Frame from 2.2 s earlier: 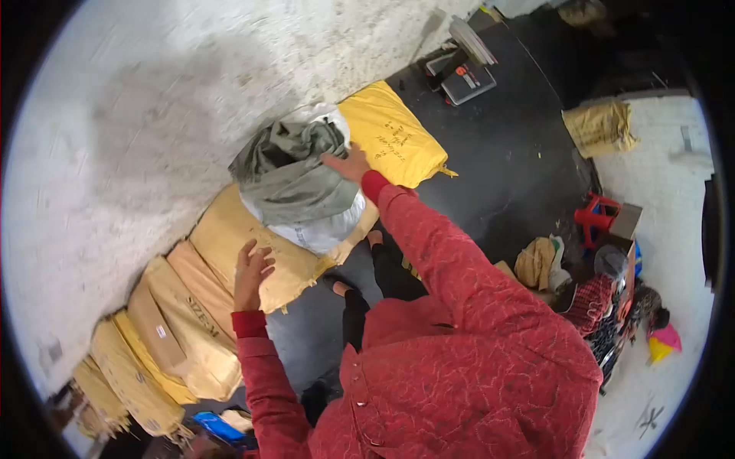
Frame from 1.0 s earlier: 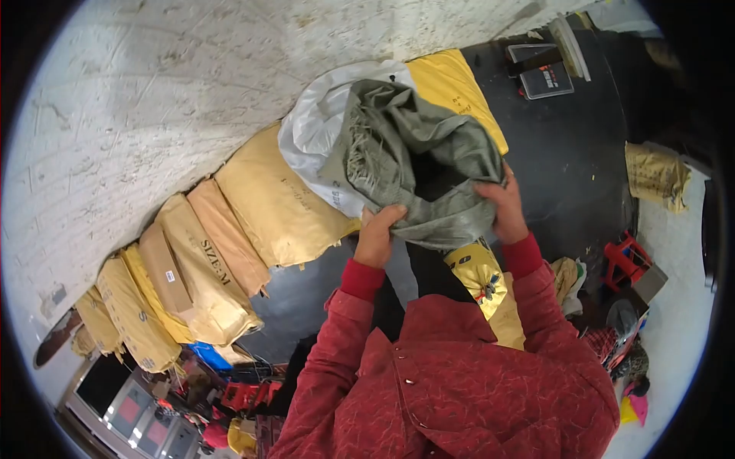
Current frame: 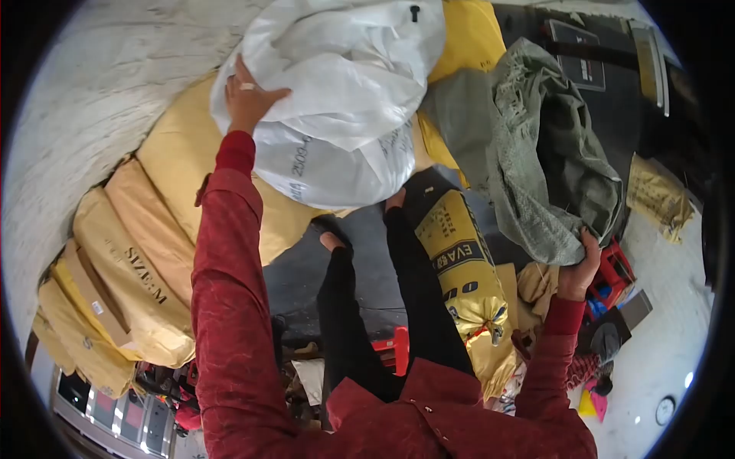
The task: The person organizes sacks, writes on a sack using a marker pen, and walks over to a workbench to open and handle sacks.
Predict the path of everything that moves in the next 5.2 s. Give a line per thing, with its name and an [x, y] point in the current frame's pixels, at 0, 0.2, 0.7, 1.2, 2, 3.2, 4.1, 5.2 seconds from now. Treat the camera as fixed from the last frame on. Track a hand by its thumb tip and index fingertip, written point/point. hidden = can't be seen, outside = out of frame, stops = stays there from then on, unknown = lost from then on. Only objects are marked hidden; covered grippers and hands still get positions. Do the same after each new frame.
grey-green woven sack: [534, 149] [537, 152] [532, 143] [535, 133] [520, 129] [510, 115] [516, 116] [464, 56]
white woven sack: [333, 98] [332, 103] [375, 220] [396, 248] [408, 349] [138, 271] [170, 225] [177, 236]
left hand: [285, 89]/[242, 57] [306, 135]/[294, 114] [346, 375]/[347, 358] [387, 400]/[384, 364] outside/[374, 452] outside/[92, 423] [104, 397]/[97, 368] [118, 404]/[111, 374]
right hand: [586, 235]/[588, 218] [584, 239]/[586, 226] [574, 230]/[578, 218] [573, 223]/[571, 213] [572, 223]/[575, 211] [570, 218]/[572, 210] [573, 208]/[573, 197] [576, 117]/[562, 110]

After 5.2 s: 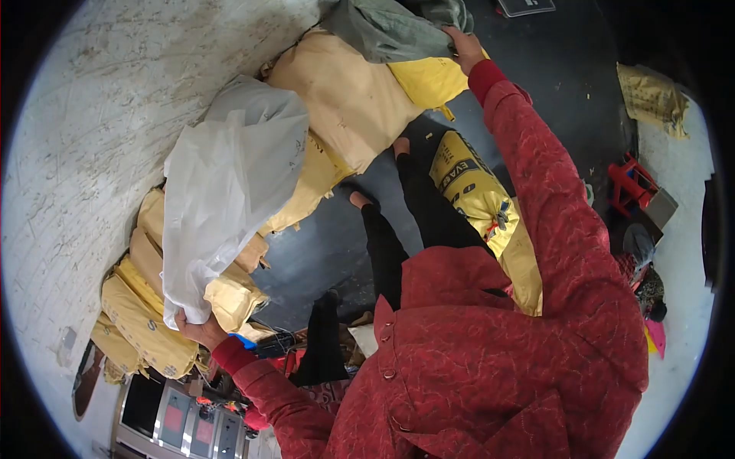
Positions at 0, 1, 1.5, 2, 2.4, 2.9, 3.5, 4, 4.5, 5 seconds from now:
white woven sack: [233, 189] [192, 193] [191, 182] stops
left hand: [180, 311]/[178, 290] [150, 314]/[139, 310] [127, 282]/[121, 281] [128, 307]/[131, 288] [178, 305]/[170, 293] [374, 312]/[374, 301] [353, 300]/[352, 292] [431, 320]/[429, 312] [295, 242]/[283, 228] [220, 181]/[203, 172]
right hand: [444, 25]/[446, 27] [410, 213]/[409, 218] [406, 258]/[405, 254] [415, 266]/[412, 264] [428, 276]/[424, 271] [434, 299]/[429, 299] [453, 307]/[451, 303] [475, 298]/[471, 300] [454, 289]/[452, 287] [392, 172]/[390, 176]

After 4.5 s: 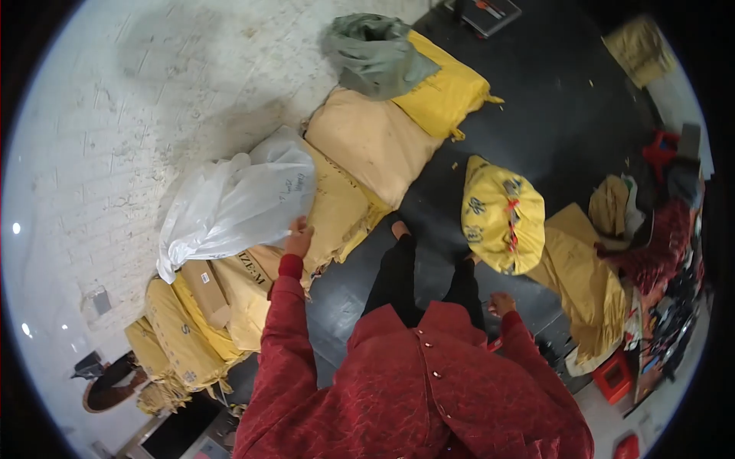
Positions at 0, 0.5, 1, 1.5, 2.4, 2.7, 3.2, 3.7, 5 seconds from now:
white woven sack: [241, 201] [241, 201] [266, 195] [266, 205] [260, 196] stops
yellow printed sack with red ties: [502, 216] [502, 216] [502, 216] [502, 216] [502, 216] [502, 216] [502, 216] [500, 224] [471, 235]
left hand: [310, 229]/[302, 218] [259, 188]/[246, 180] [273, 185]/[263, 183] [271, 194]/[263, 193] [271, 189]/[261, 184] [275, 191]/[265, 191] [380, 241]/[378, 224] [522, 199]/[527, 179] [444, 228]/[447, 220]
right hand: [493, 297]/[490, 296] [396, 169]/[397, 175] [325, 119]/[323, 116] [327, 127]/[323, 119] [365, 235]/[362, 233] [408, 248]/[405, 249] [481, 280]/[475, 280] [529, 258]/[511, 262] [505, 270]/[498, 281]

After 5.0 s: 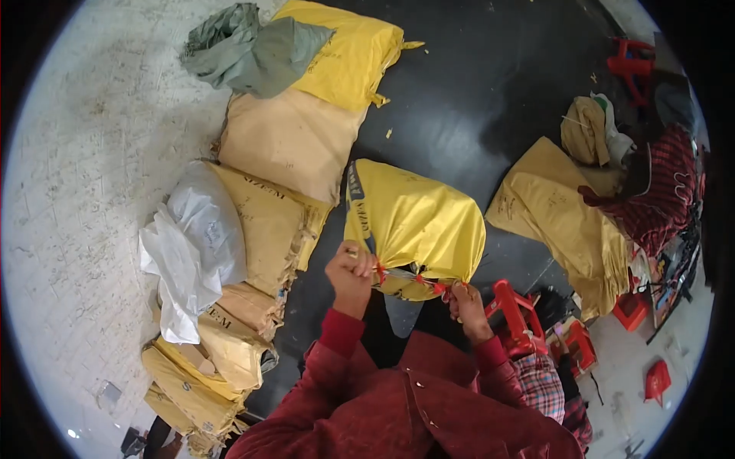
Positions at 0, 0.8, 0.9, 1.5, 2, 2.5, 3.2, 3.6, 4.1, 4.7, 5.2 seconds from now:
yellow printed sack with red ties: [413, 229] [351, 243] [350, 241] [280, 242] [283, 171] [248, 164] [298, 173] [309, 172] [304, 172] [252, 138] [261, 145]
left hand: [354, 261]/[355, 248] [247, 334]/[244, 325] [246, 342]/[244, 333] [227, 387]/[224, 380] [286, 244]/[290, 251] [215, 254]/[213, 250] [247, 250]/[260, 243] [255, 204]/[263, 202] [260, 203]/[267, 203] [245, 186]/[254, 185] [245, 162]/[235, 180]
right hand: [458, 279]/[452, 294] [364, 325]/[366, 340] [376, 320]/[379, 337] [315, 319]/[335, 329] [333, 144]/[351, 153] [279, 133]/[295, 143] [315, 75]/[332, 84] [301, 115]/[315, 127] [304, 114]/[318, 125] [248, 80]/[257, 83] [249, 87]/[257, 85]

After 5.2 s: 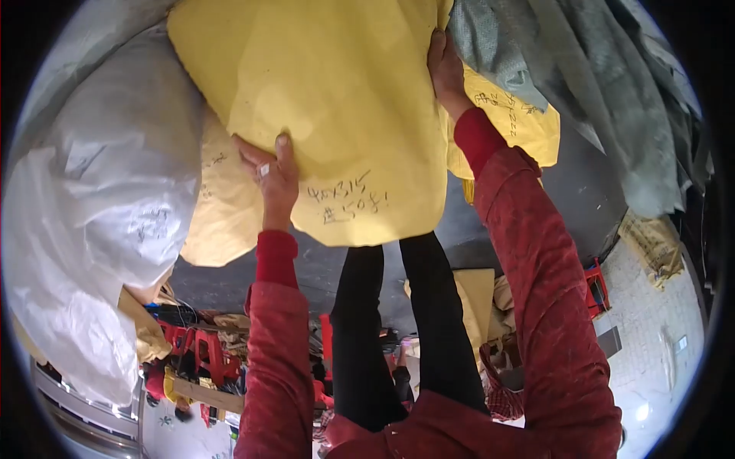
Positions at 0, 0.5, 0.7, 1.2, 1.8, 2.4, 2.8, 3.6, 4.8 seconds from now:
yellow printed sack with red ties: [327, 115] [328, 99] [339, 99] stops
left hand: [287, 142]/[236, 140] [288, 161]/[251, 144] [311, 254]/[310, 248] [266, 348]/[272, 339] [439, 382]/[440, 362] [548, 388]/[544, 378] [590, 349]/[586, 337] [590, 363]/[589, 356] [586, 377]/[586, 369]
right hand: [437, 32]/[435, 34] [392, 134]/[401, 85] [453, 213]/[453, 202] [425, 390]/[422, 386] [429, 386]/[426, 380] [483, 393]/[482, 388] [471, 401]/[473, 397] [488, 414]/[487, 410] [492, 405]/[493, 404]

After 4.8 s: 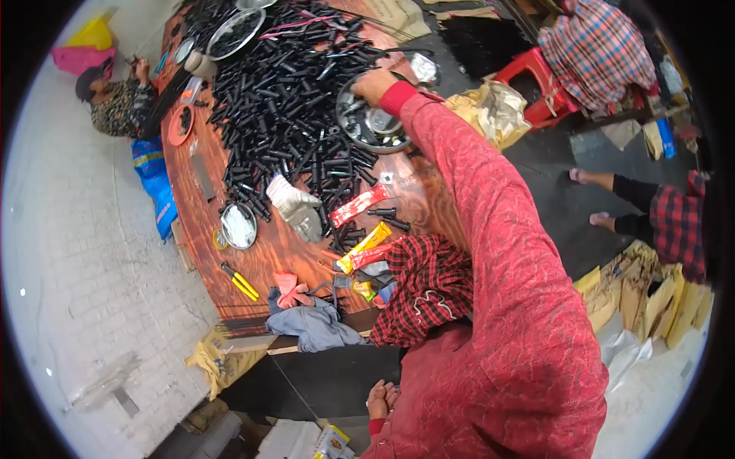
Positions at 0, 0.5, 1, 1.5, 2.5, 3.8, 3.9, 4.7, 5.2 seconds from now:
black marker pen: hidden hidden [491, 383] [550, 396] [571, 383] [534, 430] [534, 432] [548, 408] [520, 407]
left hand: [380, 387]/[381, 381] [360, 373]/[362, 367] [437, 392]/[438, 379] [555, 396]/[554, 391] [578, 382]/[575, 380] [545, 430]/[541, 428] [543, 432]/[540, 429] [548, 418]/[544, 412] [518, 418]/[515, 410]
right hand: [367, 95]/[360, 93] [378, 137]/[375, 129] [494, 390]/[480, 390] [548, 401]/[540, 399] [562, 391]/[558, 385] [527, 436]/[531, 426] [528, 437]/[532, 428] [549, 404]/[548, 398] [524, 405]/[520, 397]

